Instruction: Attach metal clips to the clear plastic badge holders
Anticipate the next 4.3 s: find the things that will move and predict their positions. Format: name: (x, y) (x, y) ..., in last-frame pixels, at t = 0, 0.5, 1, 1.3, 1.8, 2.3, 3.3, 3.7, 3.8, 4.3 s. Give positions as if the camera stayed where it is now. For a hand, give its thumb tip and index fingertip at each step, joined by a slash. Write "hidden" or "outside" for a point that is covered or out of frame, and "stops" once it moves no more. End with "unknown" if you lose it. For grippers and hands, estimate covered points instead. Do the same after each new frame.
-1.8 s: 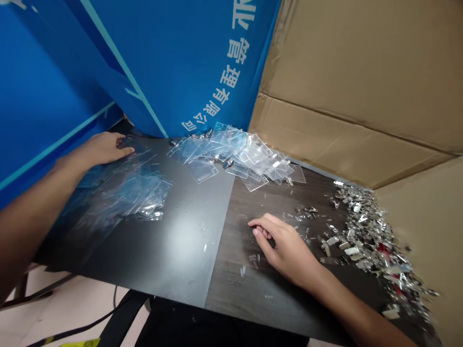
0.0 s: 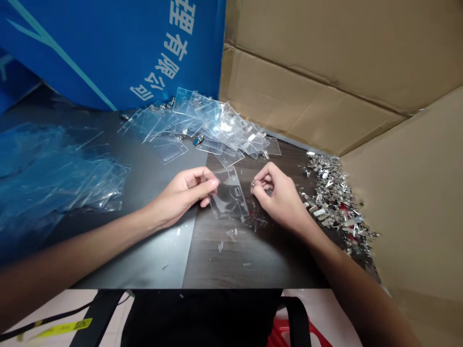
clear plastic badge holder: (229, 193) (227, 200) (222, 199) (216, 201) (228, 211) (213, 190) (217, 200) stops
small metal clip: (253, 184) (254, 193) (254, 205) (266, 208) hidden hidden (229, 208) (228, 210) (230, 210) (232, 208)
left hand: (226, 183)/(214, 189) (220, 210)/(211, 221) (229, 204)/(214, 195) (206, 189)/(209, 195) (233, 216)/(222, 203) (218, 196)/(211, 178) (226, 201)/(221, 175) (225, 202)/(221, 179) (224, 203)/(221, 178) (229, 209)/(221, 175)
right hand: (255, 185)/(257, 184) (238, 188)/(239, 209) (229, 202)/(226, 210) (241, 200)/(235, 202) (233, 214)/(229, 218) (232, 198)/(229, 204) (222, 211)/(231, 211) (219, 216)/(229, 217) (220, 218)/(225, 217) (220, 215)/(221, 218)

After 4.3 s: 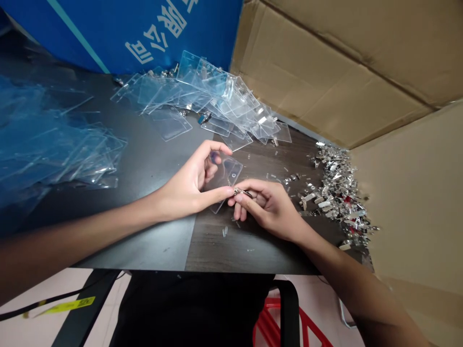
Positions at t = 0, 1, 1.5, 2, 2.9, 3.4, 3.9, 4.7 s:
clear plastic badge holder: (223, 183) (218, 173) (201, 73) (206, 52) hidden hidden hidden hidden
small metal clip: (242, 192) (242, 180) hidden hidden hidden hidden hidden hidden
left hand: (238, 193)/(230, 156) (220, 154)/(214, 160) (196, 50)/(188, 53) (197, 59)/(189, 41) (103, 137)/(99, 123) (87, 109)/(63, 83) unknown
right hand: (230, 198)/(229, 202) (236, 180)/(233, 180) (251, 163)/(249, 153) (250, 167)/(244, 156) (279, 177)/(276, 172) (291, 179)/(276, 177) (282, 177)/(276, 176) (284, 171)/(271, 158)

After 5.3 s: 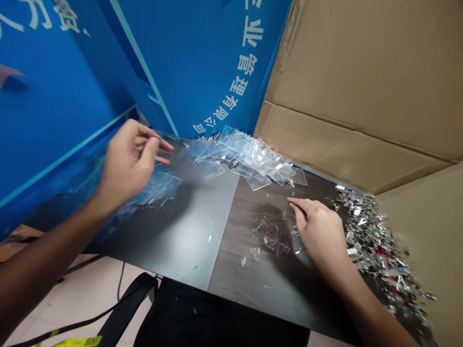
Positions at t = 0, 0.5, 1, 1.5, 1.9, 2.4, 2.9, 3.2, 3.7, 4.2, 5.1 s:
clear plastic badge holder: (165, 156) (263, 203) (255, 204) (259, 210) (252, 212) (260, 211) (247, 214) (246, 206) (248, 209) (251, 212) (252, 212)
small metal clip: hidden (286, 243) (292, 223) (284, 226) (283, 226) (282, 225) (278, 228) (272, 223) (261, 215) stops
left hand: (163, 138)/(162, 141) (264, 200)/(257, 194) (254, 198)/(250, 195) (265, 216)/(276, 207) (253, 211)/(263, 218) (262, 221)/(254, 214) (253, 212)/(248, 197) (253, 208)/(244, 192) (256, 213)/(246, 201) (263, 213)/(257, 197) (262, 220)/(259, 194)
right hand: (294, 205)/(284, 202) (269, 207)/(263, 214) (273, 212)/(269, 216) (249, 228)/(260, 215) (266, 205)/(266, 220) (263, 217)/(259, 229) (260, 223)/(253, 221) (266, 215)/(264, 212) (258, 213)/(259, 219) (260, 218)/(258, 222) (258, 222)/(257, 229)

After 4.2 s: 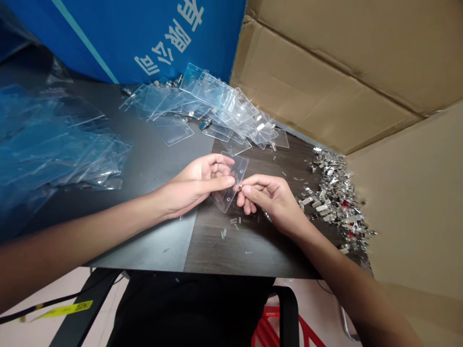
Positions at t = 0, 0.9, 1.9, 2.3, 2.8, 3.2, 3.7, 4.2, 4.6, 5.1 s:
clear plastic badge holder: (228, 182) (229, 182) (228, 178) (220, 168) (213, 85) hidden hidden hidden hidden hidden
small metal clip: (240, 187) (240, 188) (250, 192) (250, 175) hidden hidden hidden hidden hidden hidden
clear plastic badge holder: hidden hidden hidden hidden hidden hidden hidden (99, 161) (123, 123) (227, 170)
small metal clip: hidden hidden hidden hidden hidden hidden hidden hidden (289, 176) (259, 182)
left hand: (242, 182)/(234, 165) (241, 191)/(237, 160) (241, 191)/(228, 159) (228, 150)/(218, 165) (215, 56)/(203, 55) (162, 94)/(149, 94) (105, 137)/(98, 126) (109, 161)/(120, 155) (107, 106)/(126, 118) (221, 154)/(218, 154)
right hand: (239, 188)/(236, 194) (236, 194)/(236, 201) (241, 196)/(240, 207) (242, 177)/(234, 175) (249, 170)/(244, 157) (279, 172)/(281, 168) (285, 200)/(287, 191) (301, 198)/(290, 197) (287, 179)/(280, 175) (256, 171)/(247, 167)

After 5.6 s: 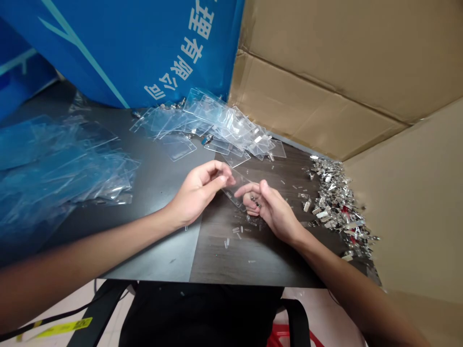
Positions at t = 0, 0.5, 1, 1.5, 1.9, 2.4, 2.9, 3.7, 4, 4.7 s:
clear plastic badge holder: (234, 188) (237, 188) (233, 190) (235, 197) (241, 200) (227, 200) (227, 197) (229, 195) (229, 195) (230, 198)
small metal clip: (254, 198) (266, 201) hidden hidden hidden (258, 196) (258, 197) (258, 199) (248, 200) (242, 207)
left hand: (234, 177)/(230, 176) (229, 163)/(241, 167) (241, 188)/(234, 178) (241, 194)/(238, 177) (251, 208)/(245, 176) (236, 189)/(241, 172) (229, 196)/(229, 186) (231, 190)/(218, 178) (231, 192)/(222, 177) (236, 198)/(230, 174)
right hand: (257, 178)/(238, 200) (241, 195)/(249, 204) (248, 194)/(245, 202) (246, 197)/(244, 196) (248, 203)/(251, 222) (250, 199)/(246, 189) (242, 194)/(242, 200) (245, 191)/(239, 196) (243, 201)/(254, 204) (237, 208)/(249, 221)

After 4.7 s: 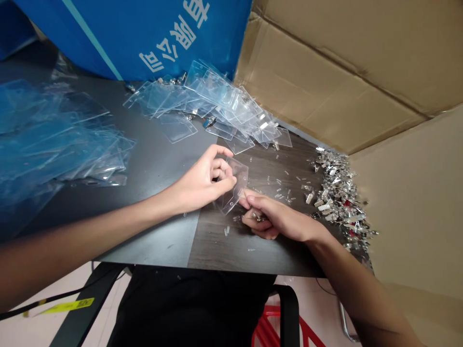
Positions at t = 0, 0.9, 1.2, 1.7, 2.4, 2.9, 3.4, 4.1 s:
clear plastic badge holder: (231, 185) (233, 181) (232, 180) (236, 186) (231, 184) (234, 181) (228, 184) (210, 83)
small metal clip: (245, 195) (249, 182) (247, 186) (243, 194) (244, 196) (247, 193) (249, 188) hidden
left hand: (239, 184)/(232, 159) (239, 178)/(231, 157) (239, 176)/(230, 157) (242, 184)/(239, 161) (245, 189)/(243, 161) (243, 190)/(238, 156) (235, 162)/(222, 171) (203, 54)/(193, 54)
right hand: (240, 195)/(251, 209) (246, 184)/(244, 197) (245, 187)/(241, 200) (235, 193)/(241, 209) (241, 200)/(241, 217) (237, 198)/(240, 213) (244, 185)/(252, 202) (259, 167)/(253, 152)

